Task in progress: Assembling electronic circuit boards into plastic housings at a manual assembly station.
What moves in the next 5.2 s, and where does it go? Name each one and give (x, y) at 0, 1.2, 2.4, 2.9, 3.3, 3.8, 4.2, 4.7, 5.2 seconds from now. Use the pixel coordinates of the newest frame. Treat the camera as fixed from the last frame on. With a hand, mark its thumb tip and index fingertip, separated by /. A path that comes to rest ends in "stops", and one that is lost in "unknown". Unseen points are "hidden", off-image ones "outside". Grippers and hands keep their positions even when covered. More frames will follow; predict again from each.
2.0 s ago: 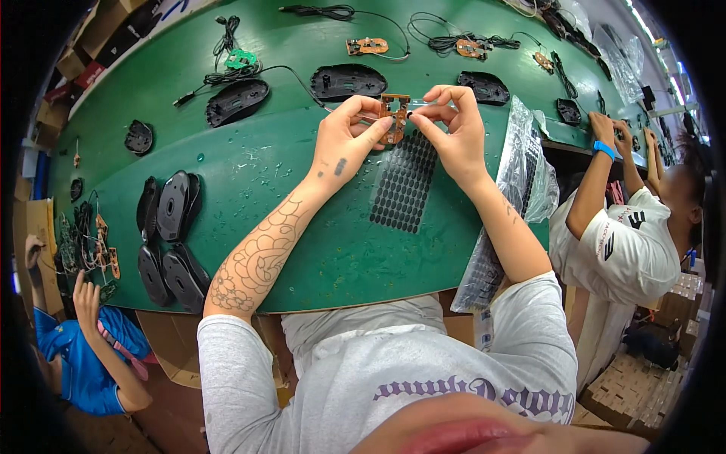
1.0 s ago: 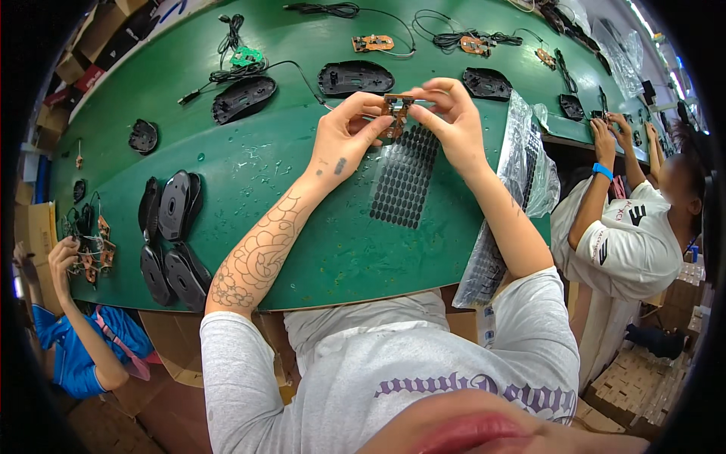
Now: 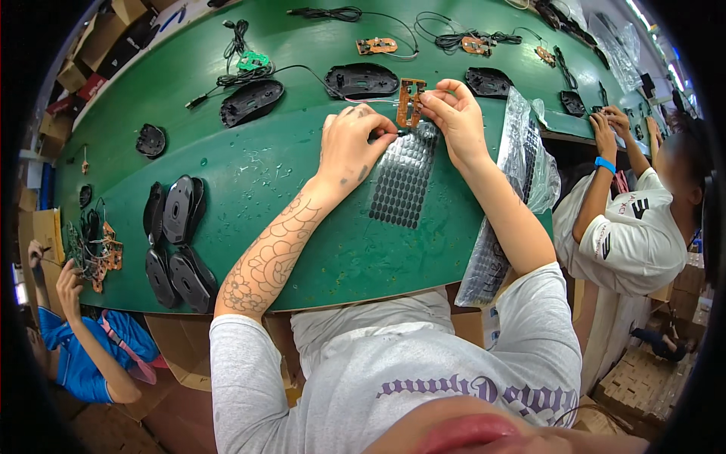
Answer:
orange circuit board with black cable: (410, 103) (398, 116) hidden (187, 86) stops
pile of black mouse housings: (176, 242) (176, 242) (176, 242) (176, 242) (176, 242) (176, 242) (176, 242) (165, 247) (141, 223)
left hand: (389, 140)/(388, 136) (374, 123)/(375, 117) unknown
right hand: (428, 99)/(436, 88) (412, 114)/(425, 102) (422, 92)/(423, 75) (408, 97)/(408, 81) (409, 98)/(408, 83) (406, 98)/(399, 93) (411, 98)/(404, 95) (402, 103)/(395, 100) (406, 103)/(399, 99)

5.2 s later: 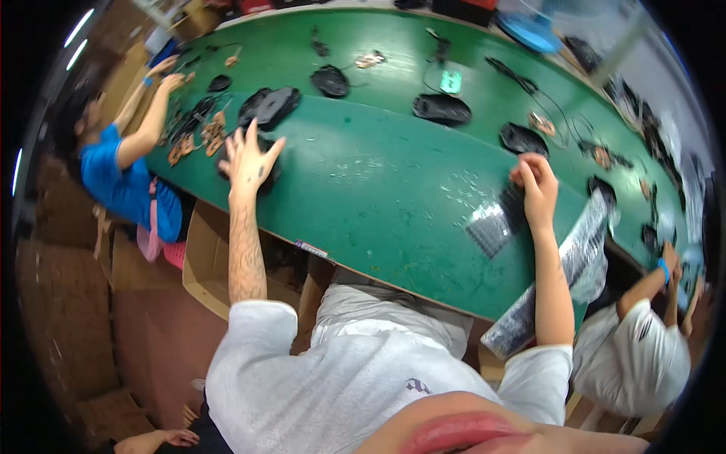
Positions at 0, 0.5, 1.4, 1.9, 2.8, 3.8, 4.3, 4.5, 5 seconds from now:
clear sheet of black adhesive pads: (497, 221) (484, 230) (460, 235) (467, 233) stops
left hand: (279, 139)/(252, 122) (409, 187)/(425, 159) (463, 203)/(476, 168) (487, 177)/(490, 142) (476, 162)/(486, 147) stops
right hand: (523, 166)/(519, 161) (491, 185)/(488, 176) (494, 182)/(492, 163) (502, 177)/(505, 152) (479, 202)/(476, 185) (481, 200)/(479, 188) (472, 196)/(473, 185) stops

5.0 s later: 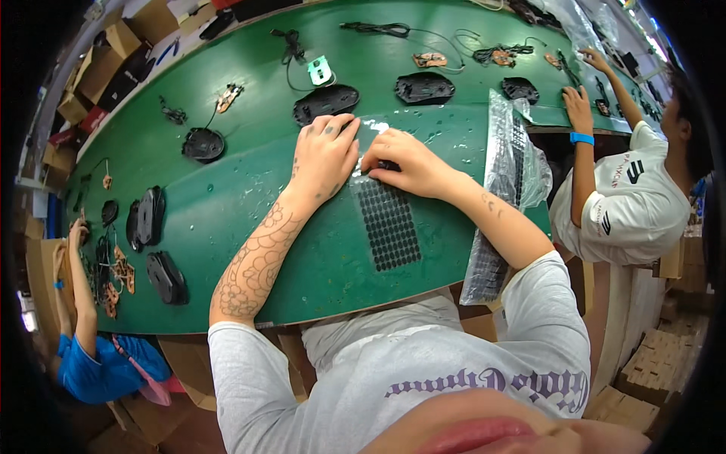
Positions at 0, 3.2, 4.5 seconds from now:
right hand: (378, 176)/(370, 170) (386, 165)/(381, 159) (396, 131)/(400, 120)

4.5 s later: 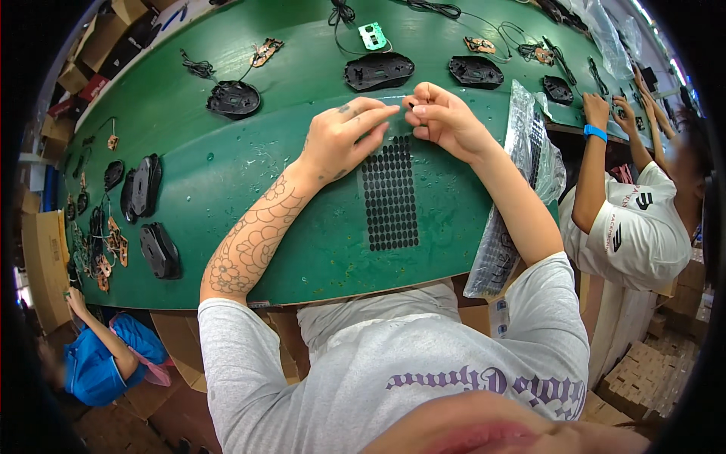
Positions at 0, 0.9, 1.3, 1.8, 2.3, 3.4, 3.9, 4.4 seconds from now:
orange circuit board with black cable: (112, 142) (112, 142) (112, 142) (145, 126) (178, 112) (306, 102) (377, 143) (375, 143)
left hand: (379, 129)/(393, 112) (391, 134)/(399, 127) (341, 82)/(347, 65) (138, 121)/(127, 135) (172, 102)/(166, 98) (300, 106)/(298, 89) (374, 156)/(374, 135) (375, 155)/(375, 133)
right hand: (417, 110)/(422, 100) (414, 128)/(430, 118) (413, 126)/(430, 120) (404, 128)/(423, 121) (401, 123)/(421, 115) (405, 113)/(427, 109) (394, 129)/(418, 123) (392, 130)/(418, 124)

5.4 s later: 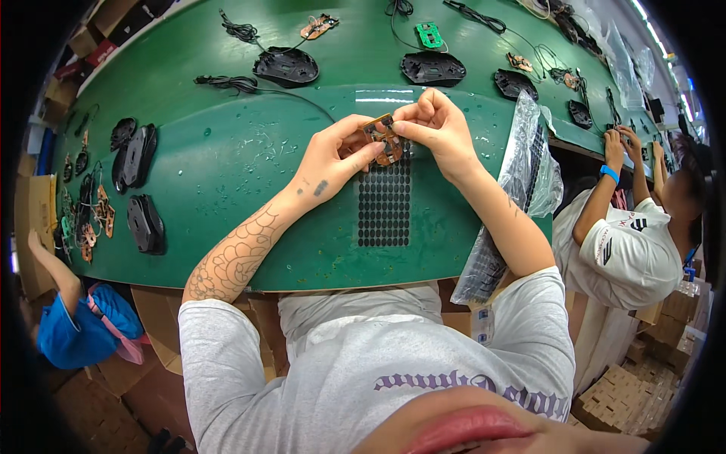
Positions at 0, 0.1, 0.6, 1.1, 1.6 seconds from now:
orange circuit board with black cable: (383, 140) (388, 134) (370, 129) (380, 132) (380, 133)
left hand: (379, 151)/(383, 132) (380, 149)/(383, 130) (362, 137)/(369, 123) (372, 150)/(378, 138) (373, 148)/(379, 138)
right hand: (400, 130)/(426, 118) (405, 123)/(425, 111) (415, 105)/(410, 101) (393, 129)/(391, 126) (394, 133)/(392, 127)

